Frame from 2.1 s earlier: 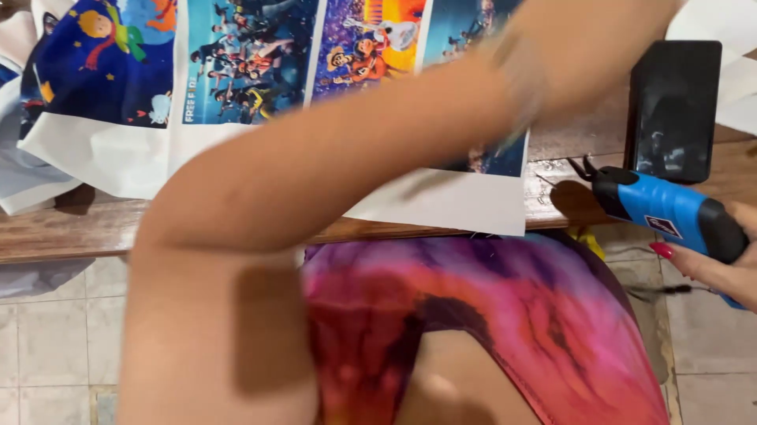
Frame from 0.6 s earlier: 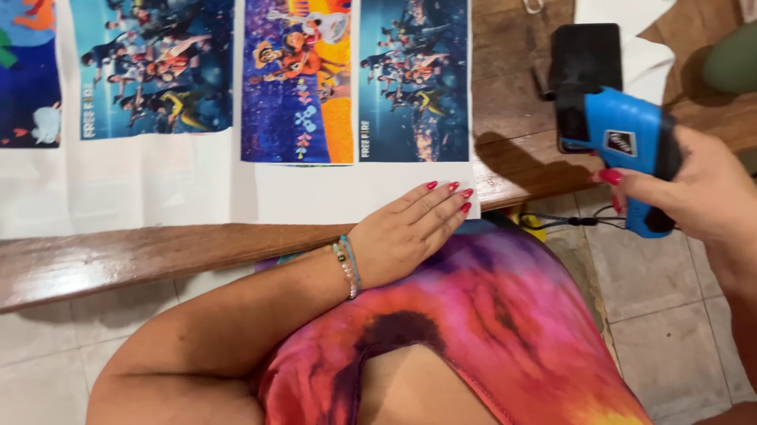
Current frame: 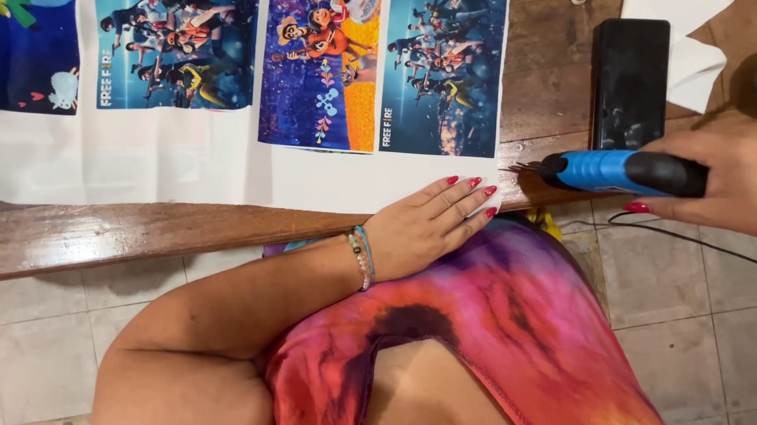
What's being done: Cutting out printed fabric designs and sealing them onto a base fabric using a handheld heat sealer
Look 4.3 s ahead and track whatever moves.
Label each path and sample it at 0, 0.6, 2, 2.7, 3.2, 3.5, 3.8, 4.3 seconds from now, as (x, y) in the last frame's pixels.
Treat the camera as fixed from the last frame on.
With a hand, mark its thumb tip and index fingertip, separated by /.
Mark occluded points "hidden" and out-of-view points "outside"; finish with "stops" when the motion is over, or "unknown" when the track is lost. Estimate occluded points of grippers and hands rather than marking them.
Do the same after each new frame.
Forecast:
blue and black handheld heat sealer: (615, 172) (599, 168) (587, 154) stops
white fabric strip with printed cartoon panels: (242, 89) (247, 93) (249, 99) stops
right hand: (641, 207)/(636, 160) (637, 199)/(621, 146) (609, 189)/(602, 139) (612, 191)/(606, 135) (610, 193)/(599, 140) stops

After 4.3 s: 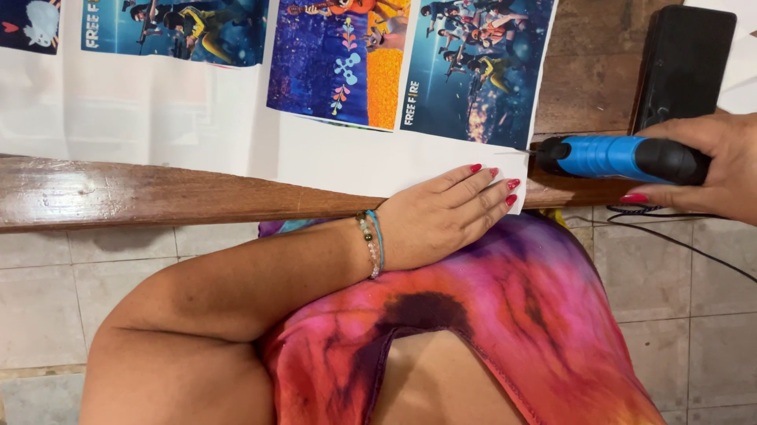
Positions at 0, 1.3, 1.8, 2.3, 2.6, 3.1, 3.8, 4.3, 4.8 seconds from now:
blue and black handheld heat sealer: (620, 158) (614, 155) (614, 155) (615, 154) (615, 153) (611, 152) (602, 151) (596, 150) (589, 149)
right hand: (637, 200)/(631, 144) (631, 193)/(628, 137) (630, 196)/(628, 138) (627, 197)/(625, 142) (628, 196)/(625, 141) (626, 192)/(623, 136) (620, 189)/(617, 136) (615, 187)/(616, 134) (607, 186)/(608, 136)

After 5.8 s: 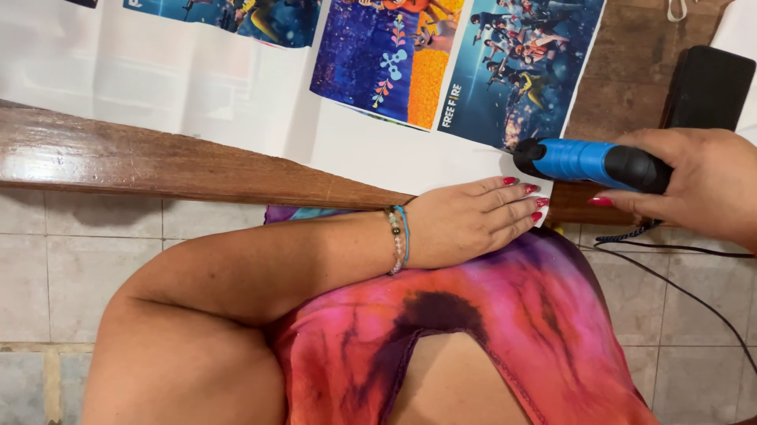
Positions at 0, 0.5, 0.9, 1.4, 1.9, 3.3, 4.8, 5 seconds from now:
blue and black handheld heat sealer: (593, 163) (575, 156) (559, 149) (543, 146) (535, 140) (527, 139) (508, 131) (504, 130)
left hand: (505, 233)/(536, 218) (504, 233)/(535, 218) (503, 233)/(534, 216) (504, 232)/(534, 217) (504, 233)/(536, 218) (458, 234)/(490, 212) stops
right hand: (606, 203)/(613, 153) (590, 195)/(598, 145) (572, 188)/(585, 145) (560, 184)/(562, 134) (552, 180)/(552, 129) (539, 182)/(552, 134) (520, 174)/(536, 120) (516, 172)/(531, 124)

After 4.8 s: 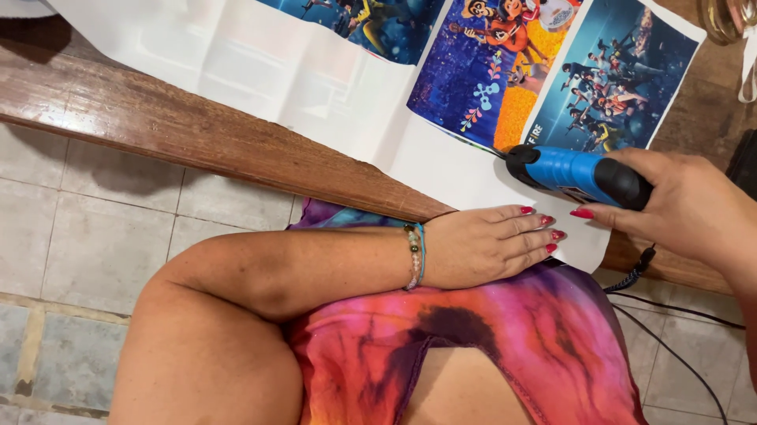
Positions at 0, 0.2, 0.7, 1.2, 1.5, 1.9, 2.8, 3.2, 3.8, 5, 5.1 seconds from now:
blue and black handheld heat sealer: (578, 175) (576, 173) (562, 167) (550, 160) (544, 155) (535, 150) (523, 142) (517, 137) (502, 130) (674, 206) (666, 205)
white fabric strip with printed cartoon panels: (414, 61) (415, 61) (414, 60) (417, 60) (418, 59) (417, 55) (420, 53) (423, 51) (424, 49) (414, 48) (427, 44)
left hand: (521, 265)/(555, 250) (520, 264)/(555, 250) (521, 263)/(554, 250) (522, 262)/(554, 249) (522, 263)/(555, 249) (523, 262)/(556, 248) (525, 263)/(556, 251) (526, 264)/(555, 253) (526, 264)/(560, 249) (498, 247)/(525, 239) (487, 227)/(509, 217)
right hand: (586, 217)/(607, 169) (582, 214)/(603, 172) (570, 209)/(588, 167) (558, 202)/(575, 159) (552, 197)/(567, 152) (543, 192)/(559, 149) (531, 184)/(549, 142) (529, 177)/(543, 130) (513, 171)/(526, 131) (656, 229)/(680, 183) (654, 230)/(688, 193)

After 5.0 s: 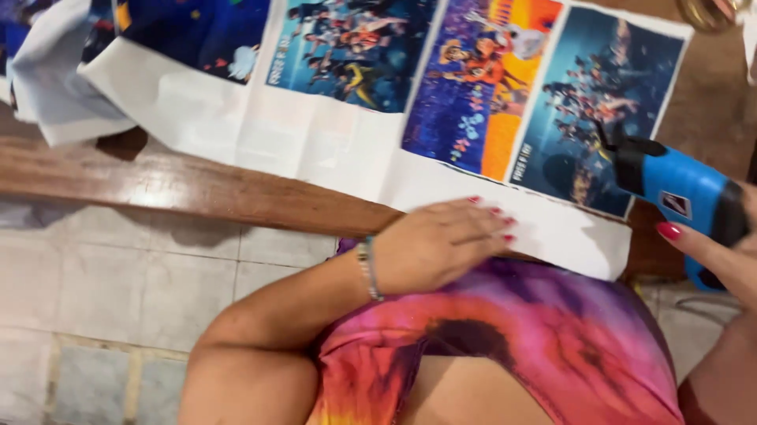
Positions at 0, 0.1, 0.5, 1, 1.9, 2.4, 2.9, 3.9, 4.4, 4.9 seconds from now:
blue and black handheld heat sealer: (681, 198) (677, 197) (699, 175) (685, 151) (695, 133) (688, 156) (680, 178) (729, 322) (716, 285) (722, 288)
white fabric strip with printed cartoon panels: (384, 100) (391, 97) (406, 90) (407, 88) (394, 77) (404, 40) (406, 47) (403, 37) (418, 31) (402, 41)
left hand: (486, 258)/(512, 248) (471, 241)/(491, 230) (479, 259)/(508, 217) (456, 241)/(473, 224) (403, 202)/(416, 129) (391, 180)/(408, 138) (382, 197)/(400, 142) (448, 97)/(490, 51) (433, 109)/(469, 51) outside
right hand: (665, 224)/(685, 174) (667, 225)/(701, 182) (679, 202)/(687, 171) (683, 175)/(656, 135) (676, 153)/(678, 114) unknown

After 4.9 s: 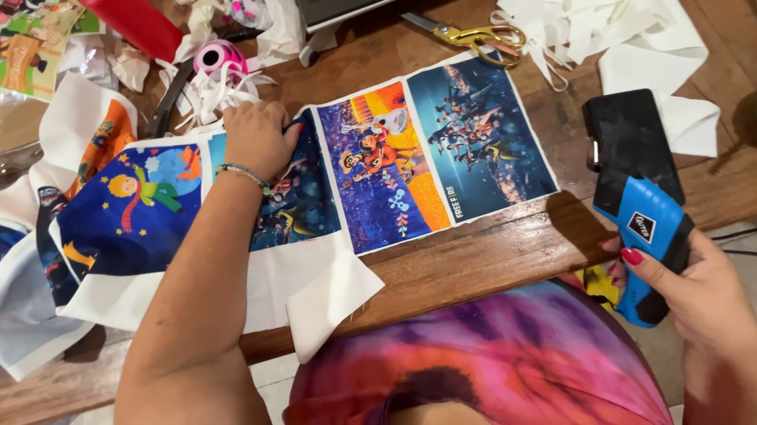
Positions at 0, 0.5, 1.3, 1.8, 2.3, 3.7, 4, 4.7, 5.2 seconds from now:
blue and black handheld heat sealer: (643, 229) (612, 229) (511, 278) (509, 276) (501, 269) (505, 268) (503, 267) (500, 260) (487, 250)
white fabric strip with printed cartoon panels: (298, 191) (276, 235) (258, 218) (263, 220) (271, 228) (274, 228) (275, 227) stops
left hand: (300, 127)/(282, 129) (243, 207)/(233, 175) (383, 260)/(395, 242) (374, 261)/(389, 242) (391, 319)/(401, 262) stops
right hand: (629, 253)/(631, 227) (597, 252)/(601, 230) (525, 316)/(528, 296) (518, 315)/(522, 289) (505, 307)/(519, 284) (507, 307)/(528, 288) (506, 307)/(521, 288) (508, 303)/(520, 283) (490, 288)/(510, 271)

